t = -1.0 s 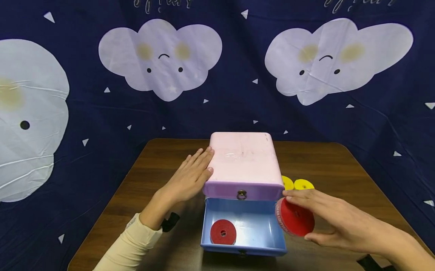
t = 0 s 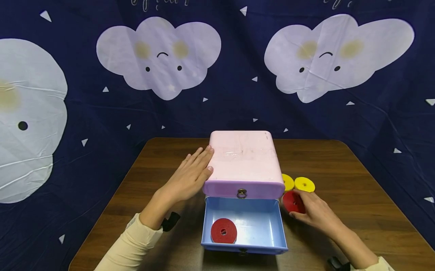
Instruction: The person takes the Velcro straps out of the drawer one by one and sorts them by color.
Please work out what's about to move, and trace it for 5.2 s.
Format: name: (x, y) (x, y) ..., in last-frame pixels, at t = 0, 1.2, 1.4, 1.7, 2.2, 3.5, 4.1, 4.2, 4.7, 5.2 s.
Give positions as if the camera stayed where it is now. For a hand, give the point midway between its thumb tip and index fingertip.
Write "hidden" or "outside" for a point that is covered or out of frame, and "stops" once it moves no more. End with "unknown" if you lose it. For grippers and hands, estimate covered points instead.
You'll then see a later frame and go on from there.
red Velcro strap roll: (224, 232) (224, 232) (224, 232) (224, 232) (224, 232) (223, 232) (220, 234) (221, 234) (232, 231) (261, 223)
right hand: (293, 203) (292, 200) (297, 200) (300, 207) (269, 225) (223, 232) (219, 238) (220, 238) (230, 235) (259, 227)

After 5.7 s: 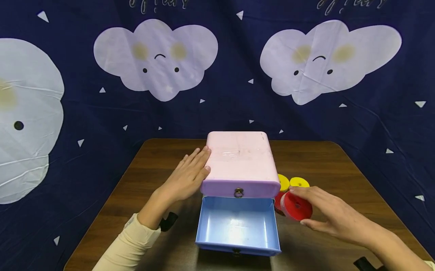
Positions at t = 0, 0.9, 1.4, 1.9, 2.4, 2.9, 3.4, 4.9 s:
red Velcro strap roll: (297, 205) (308, 201) stops
blue plastic drawer: (238, 227) (238, 227) (238, 227) (238, 227) (238, 227) (238, 227) (238, 227) (239, 204)
right hand: (295, 208) (306, 200) (306, 202) (316, 193) (297, 221) (258, 268) (242, 266) (239, 220)

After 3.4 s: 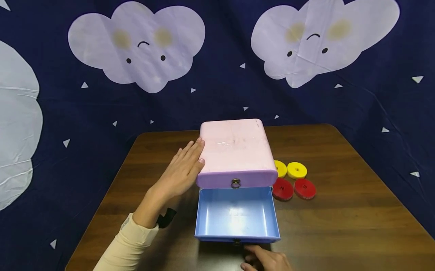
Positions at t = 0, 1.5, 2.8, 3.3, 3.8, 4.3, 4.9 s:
blue plastic drawer: (237, 216) (237, 196) stops
right hand: (243, 258) (237, 213) (240, 205) (243, 210) (237, 210) (234, 211) (236, 215)

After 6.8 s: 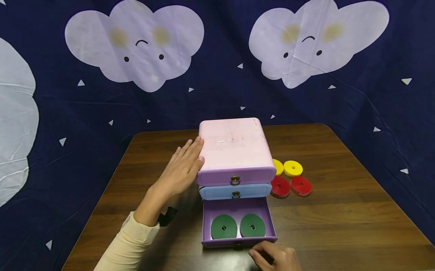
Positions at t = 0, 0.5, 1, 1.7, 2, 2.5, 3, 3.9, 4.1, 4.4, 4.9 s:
green Velcro strap roll: (252, 227) (252, 227) (252, 227) (253, 226) (253, 227) (251, 228) (258, 223) (294, 203) (295, 202) (294, 200) (288, 206)
right hand: (251, 253) (270, 221) (262, 212) (253, 226) (251, 230) (250, 230) (256, 223) (294, 204) (295, 202) (295, 200) (288, 203)

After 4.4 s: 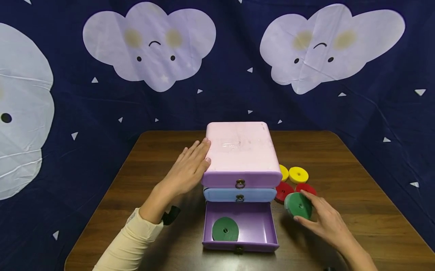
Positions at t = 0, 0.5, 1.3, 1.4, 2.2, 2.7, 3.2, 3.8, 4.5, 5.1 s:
green Velcro strap roll: (298, 206) (292, 212) (290, 216) stops
right hand: (299, 206) (292, 209) (290, 213) (290, 214) (288, 211) (248, 223) (230, 227) (223, 231) (221, 242) (226, 231)

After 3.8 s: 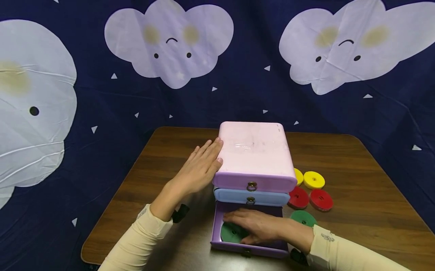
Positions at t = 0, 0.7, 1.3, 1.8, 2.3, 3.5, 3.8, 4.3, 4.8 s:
green Velcro strap roll: (234, 233) (232, 239) (237, 233) (265, 225) (329, 219) (336, 227) stops
right hand: (232, 232) (229, 243) (235, 233) (263, 226) (326, 221) (333, 226) (334, 225) (324, 236) outside

